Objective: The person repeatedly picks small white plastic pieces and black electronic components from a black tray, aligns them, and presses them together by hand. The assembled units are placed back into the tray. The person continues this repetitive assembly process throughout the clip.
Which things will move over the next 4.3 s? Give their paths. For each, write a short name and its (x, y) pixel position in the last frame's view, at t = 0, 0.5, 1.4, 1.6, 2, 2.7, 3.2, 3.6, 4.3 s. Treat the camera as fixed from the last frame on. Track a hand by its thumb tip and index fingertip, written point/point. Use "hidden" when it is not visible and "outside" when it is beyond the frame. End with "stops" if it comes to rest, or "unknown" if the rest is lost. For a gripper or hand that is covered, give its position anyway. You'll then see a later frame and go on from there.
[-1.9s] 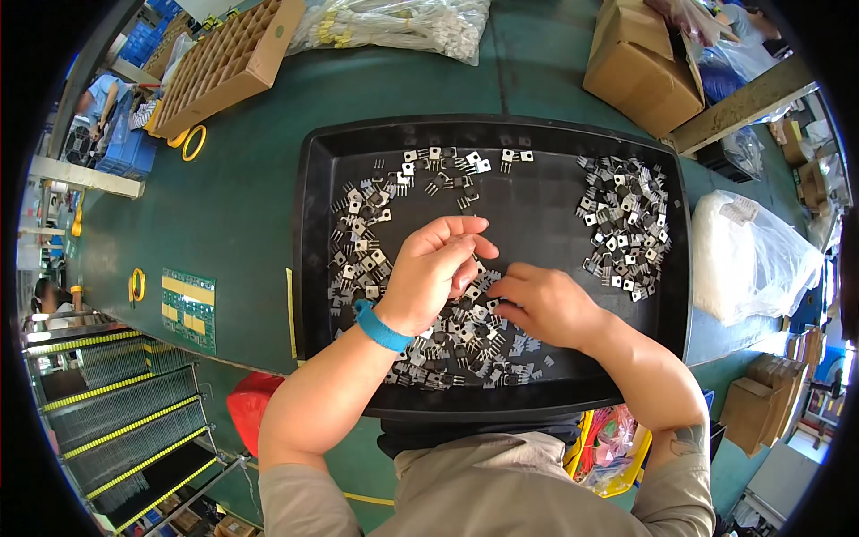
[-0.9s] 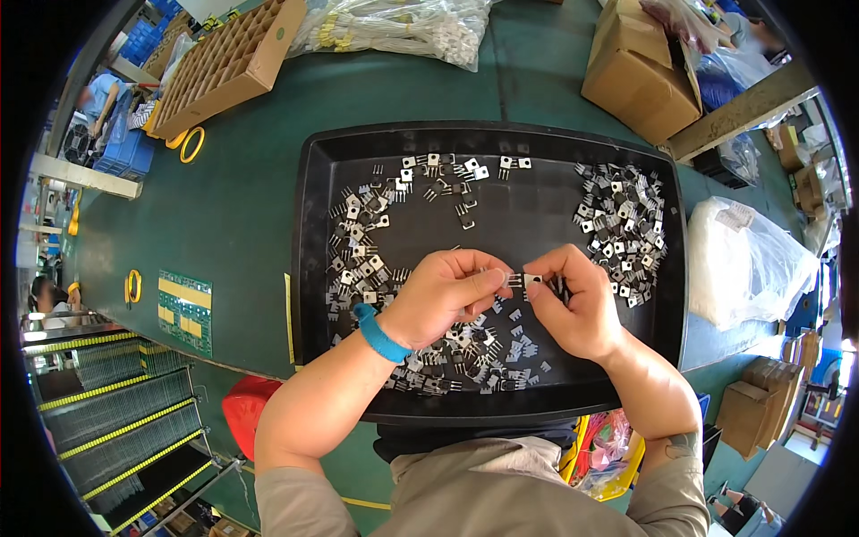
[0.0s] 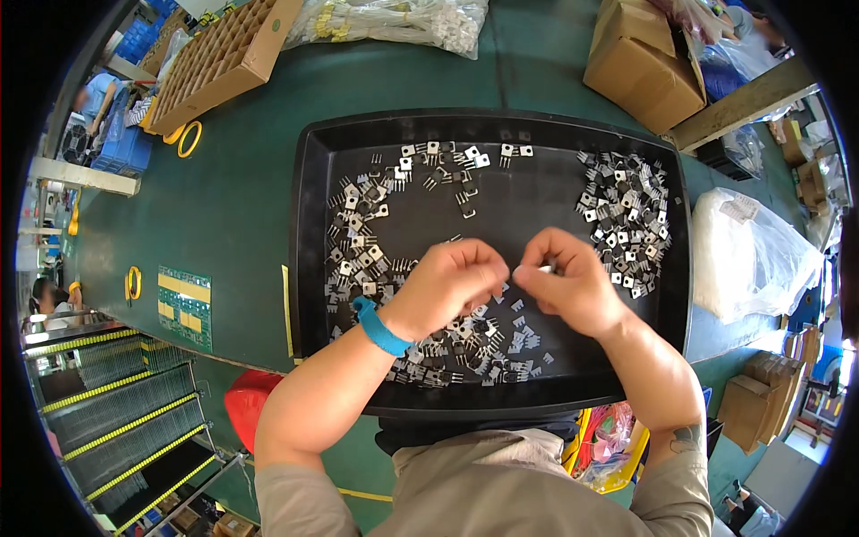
small white plastic sleeve: hidden hidden hidden hidden hidden hidden (489, 251) (504, 262) (511, 273)
left hand: (498, 272)/(504, 276) (482, 248)/(499, 238) (508, 278)/(519, 264) (510, 281)/(520, 266) (505, 280)/(509, 280) (492, 267)/(499, 270) (494, 256)/(506, 244) (504, 273)/(508, 271) (505, 278)/(513, 280)
right hand: (521, 278)/(522, 272) (495, 341)/(496, 329) (541, 272)/(545, 262) (537, 275)/(542, 268) (539, 279)/(542, 271) (519, 287)/(526, 281) (506, 355)/(512, 335) (532, 297)/(515, 258) (538, 283)/(534, 267)

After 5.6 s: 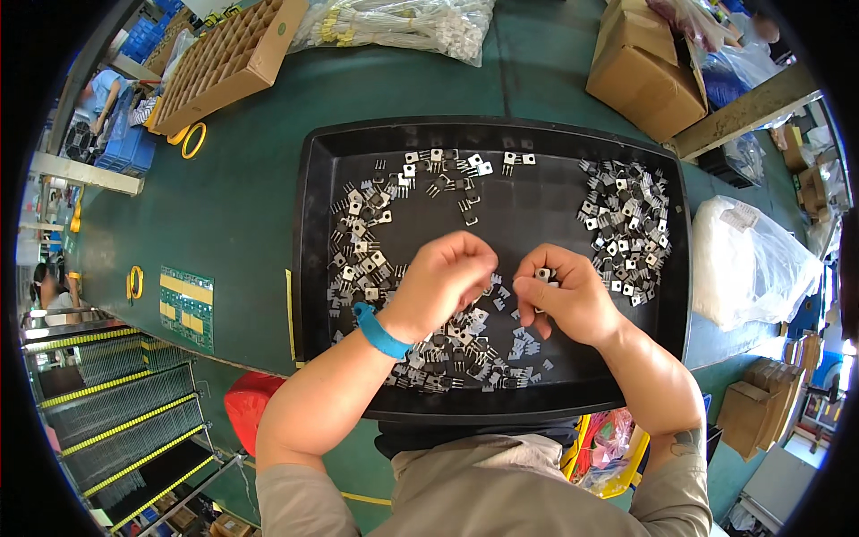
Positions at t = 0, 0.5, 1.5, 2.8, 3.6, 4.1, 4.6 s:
black three-pin transistor: hidden hidden (526, 284) (520, 291) (552, 268) hidden hidden
left hand: (488, 268)/(491, 267) (481, 251)/(487, 239) (508, 298)/(511, 289) (510, 304)/(511, 296) (509, 298)/(507, 301) (480, 255)/(491, 237) (494, 262)/(505, 262)
right hand: (515, 289)/(517, 290) (485, 360)/(496, 344) (533, 292)/(531, 275) (527, 297)/(521, 286) (523, 281)/(523, 277) (501, 347)/(502, 337) (522, 324)/(529, 308)

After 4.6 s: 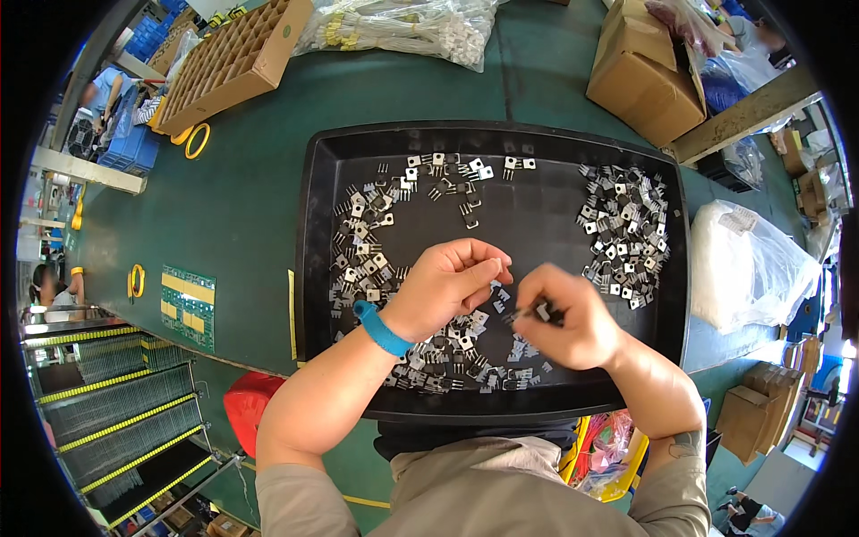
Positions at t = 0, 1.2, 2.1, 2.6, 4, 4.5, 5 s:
black three-pin transistor: (514, 317) (522, 286) hidden hidden hidden hidden hidden
left hand: (495, 264)/(506, 264) (506, 291)/(506, 298) (473, 265)/(482, 243) (487, 276)/(502, 270) (500, 277)/(518, 267) (499, 273)/(507, 263) (497, 274)/(508, 262)
right hand: (522, 325)/(529, 309) (531, 292)/(531, 282) (503, 371)/(499, 360) (497, 388)/(499, 371) (537, 295)/(528, 279) (536, 289)/(540, 282) (532, 292)/(536, 287)

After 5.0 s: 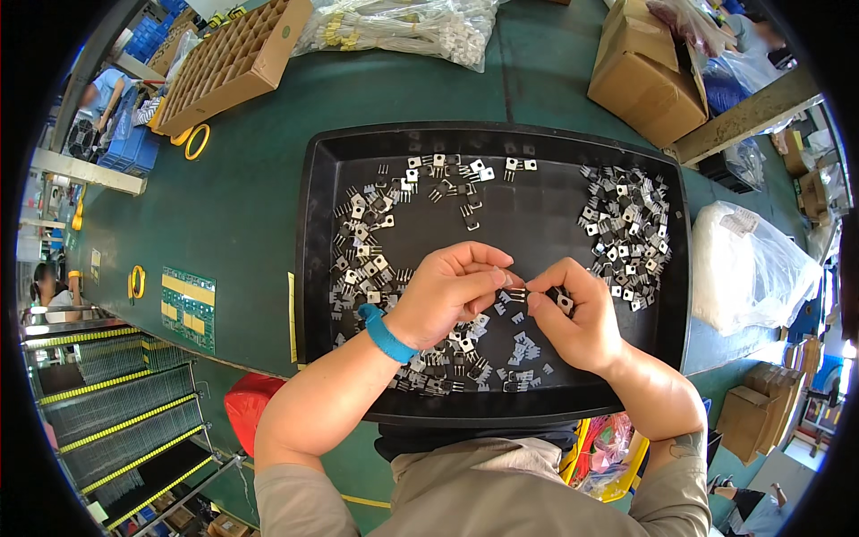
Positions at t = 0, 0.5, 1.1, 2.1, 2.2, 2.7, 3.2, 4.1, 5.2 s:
handful of white plastic sleeves: hidden hidden hidden hidden hidden hidden hidden (319, 301) (472, 312)
right hand: (533, 295)/(537, 290) (534, 292)/(537, 289) (534, 293)/(536, 287) (611, 207)/(617, 205) (639, 198)/(648, 188) (499, 312)/(494, 276) (529, 305)/(527, 298) (419, 352)/(415, 341) (498, 335)/(493, 311)

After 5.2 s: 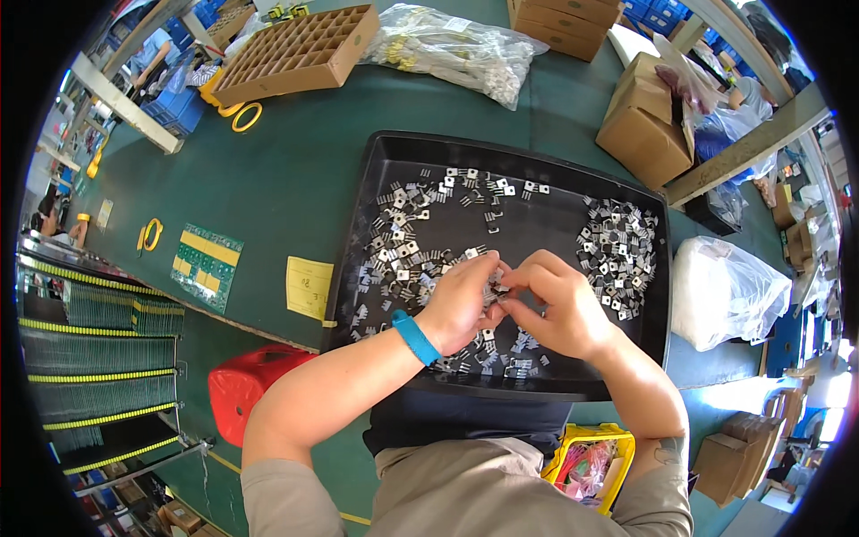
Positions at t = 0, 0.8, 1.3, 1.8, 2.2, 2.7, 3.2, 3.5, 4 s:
black three-pin transistor: hidden hidden (565, 249) (551, 265) (549, 268) (546, 268) (543, 274) (556, 265) hidden
handful of white plastic sleeves: (490, 291) (503, 282) (512, 276) (504, 282) (509, 284) (515, 286) (505, 271) (504, 276) (502, 254)
left hand: (493, 255)/(505, 279) (476, 301)/(491, 317) (516, 246)/(536, 257) (522, 253)/(536, 256) (520, 260)/(537, 269) (527, 262)/(541, 274) (529, 277)/(527, 283) (518, 259)/(525, 268) (512, 238)/(528, 229)
right hand: (512, 307)/(512, 283) (492, 335)/(490, 328) (569, 252)/(561, 236) (548, 273)/(553, 261) (549, 275)/(551, 262) (548, 273)/(548, 261) (547, 280)/(546, 267) (561, 261)/(553, 255) (486, 334)/(488, 322)

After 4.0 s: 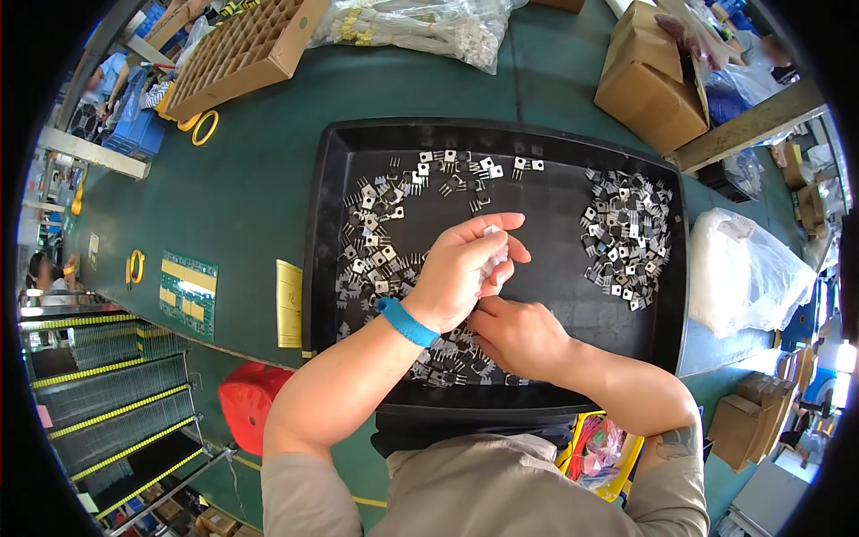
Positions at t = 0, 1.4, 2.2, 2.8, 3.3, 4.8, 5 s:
small white plastic sleeve: hidden hidden hidden hidden (519, 243) (539, 274) (535, 281)
handful of white plastic sleeves: (493, 255) (512, 269) (506, 270) (501, 274) (501, 269) hidden hidden
left hand: (503, 236)/(522, 221) (531, 269)/(533, 278) (527, 278)/(526, 284) (526, 282)/(524, 285) (512, 242)/(529, 245) (529, 267)/(537, 274) (529, 269)/(535, 277)
right hand: (483, 341)/(484, 328) (563, 279)/(561, 264) (549, 286)/(545, 273) (549, 280)/(542, 266) (513, 350)/(516, 331) (542, 289)/(553, 269) (539, 293)/(550, 269)

